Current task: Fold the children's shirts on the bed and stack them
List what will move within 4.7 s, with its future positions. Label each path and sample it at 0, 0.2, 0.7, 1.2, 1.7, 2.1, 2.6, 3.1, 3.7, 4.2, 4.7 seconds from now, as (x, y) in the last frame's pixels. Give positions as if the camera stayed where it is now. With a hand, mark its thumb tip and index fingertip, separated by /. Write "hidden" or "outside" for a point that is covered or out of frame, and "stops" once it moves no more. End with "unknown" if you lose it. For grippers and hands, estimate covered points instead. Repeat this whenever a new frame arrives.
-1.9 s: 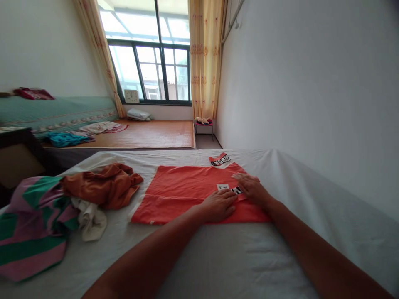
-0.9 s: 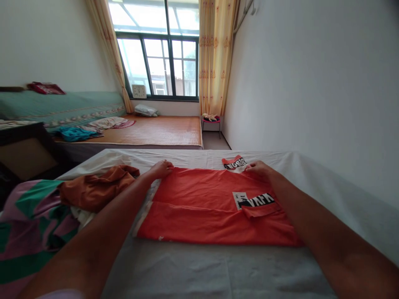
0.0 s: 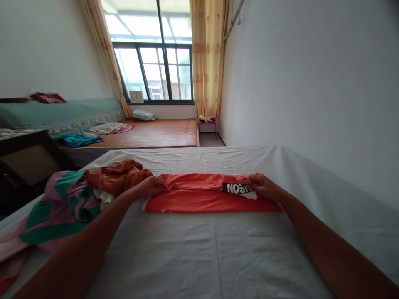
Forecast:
red T-shirt with white lettering: (211, 192) (214, 193) (215, 193) (213, 193) (215, 194) (213, 193) (212, 194) (217, 193) (213, 192) (216, 193) (232, 194)
left hand: (164, 191)/(168, 191) (174, 191)/(177, 188) (214, 196)/(216, 192) (204, 191)/(208, 189) (191, 186)/(188, 191) (196, 189)/(200, 187) (182, 183)/(182, 176) (179, 182)/(179, 176) (164, 186)/(155, 189) (170, 181)/(168, 175) (215, 185)/(210, 179)
right hand: (248, 186)/(243, 184) (254, 180)/(246, 174) (251, 175)/(250, 175) (251, 189)/(247, 179) (257, 189)/(253, 193) (237, 194)/(228, 190) (251, 183)/(247, 180) (262, 175)/(263, 175) (243, 187)/(236, 182) (247, 186)/(241, 181) (251, 187)/(245, 181)

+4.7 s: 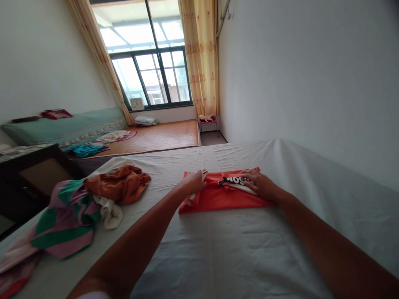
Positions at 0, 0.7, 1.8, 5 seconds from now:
red T-shirt with white lettering: (226, 191) (226, 192) (256, 187) (276, 176)
orange cartoon-print shirt: (120, 184) (120, 184) (120, 184) (212, 166)
left hand: (207, 183)/(203, 178) (195, 182)/(195, 176) (260, 173)/(261, 161) (176, 170)/(177, 171)
right hand: (245, 183)/(239, 177) (250, 175)/(245, 170) (258, 166)/(252, 175) (233, 162)/(232, 160)

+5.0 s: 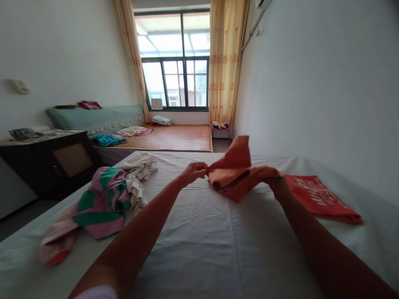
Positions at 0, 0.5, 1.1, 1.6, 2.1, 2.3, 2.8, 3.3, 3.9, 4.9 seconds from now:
orange cartoon-print shirt: (236, 173) (226, 204) (220, 175) (203, 199) (223, 188) (223, 186) (224, 219) (222, 222) (227, 187) (227, 186)
left hand: (210, 172)/(209, 173) (211, 196)/(212, 190) (194, 167)/(198, 166) (190, 189)/(190, 178) (197, 173)/(202, 171) (228, 214)/(236, 202) (193, 187)/(191, 188) (186, 185)/(191, 184) (193, 207)/(207, 207) (194, 180)/(194, 184)
right hand: (262, 172)/(260, 170) (249, 192)/(244, 185) (238, 133)/(236, 123) (217, 196)/(217, 183) (253, 178)/(255, 183) (246, 189)/(242, 182) (249, 183)/(251, 188) (245, 182)/(241, 180) (270, 204)/(256, 194) (267, 184)/(265, 182)

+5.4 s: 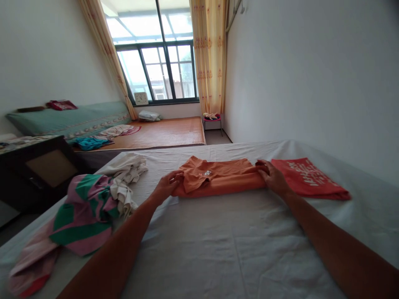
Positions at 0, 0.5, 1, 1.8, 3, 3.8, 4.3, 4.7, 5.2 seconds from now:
left hand: (183, 184)/(185, 174) (186, 186)/(194, 186) (183, 186)/(191, 185) (182, 188)/(190, 186) (181, 190)/(189, 186) (180, 194)/(187, 194) (183, 200)/(189, 199) (174, 198)/(178, 196) (182, 189)/(187, 190)
right hand: (259, 172)/(257, 162) (259, 177)/(257, 170) (240, 180)/(232, 175) (231, 178)/(225, 175) (252, 176)/(250, 174) (263, 192)/(267, 189) (273, 178)/(272, 177) (210, 196)/(201, 195) (203, 179)/(202, 174)

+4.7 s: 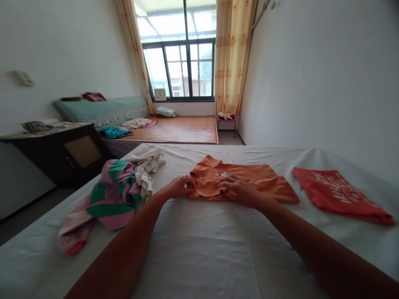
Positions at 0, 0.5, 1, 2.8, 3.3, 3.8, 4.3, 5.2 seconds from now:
orange cartoon-print shirt: (237, 181) (238, 181) (240, 181) (238, 186) (238, 187) (240, 187) stops
left hand: (191, 192)/(195, 190) (200, 184)/(204, 185) (201, 185)/(206, 179) (200, 184)/(204, 183) (200, 190)/(207, 189) (201, 189)/(204, 190) (198, 179)/(201, 171) (214, 194)/(219, 184)
right hand: (227, 195)/(218, 192) (219, 178)/(219, 172) (226, 184)/(217, 185) (280, 184)/(277, 183) (285, 181)/(276, 179) (221, 191)/(217, 193) (226, 174)/(224, 171) (278, 181)/(270, 175)

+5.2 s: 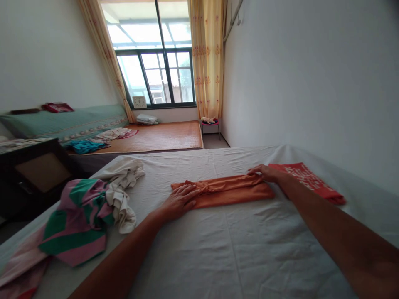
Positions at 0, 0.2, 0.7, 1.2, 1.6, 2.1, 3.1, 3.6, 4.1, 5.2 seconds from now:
orange cartoon-print shirt: (223, 190) (224, 188) (225, 190) (221, 193) (196, 199) (179, 203) (196, 191) (299, 177) (302, 183) (298, 184)
left hand: (195, 202)/(201, 191) (195, 202)/(200, 191) (196, 202)/(201, 191) (195, 203)/(202, 194) (179, 187)/(185, 183) (171, 181)/(173, 181) (180, 192)/(182, 182) (181, 195)/(184, 188) (181, 198)/(185, 190) unknown
right hand: (255, 180)/(249, 175) (254, 175)/(252, 174) (259, 168)/(259, 167) (254, 184)/(261, 183) (222, 173)/(225, 172) (186, 174)/(187, 178) (211, 179)/(208, 174) (301, 172)/(302, 164) (279, 189)/(276, 181) (226, 205)/(218, 203)

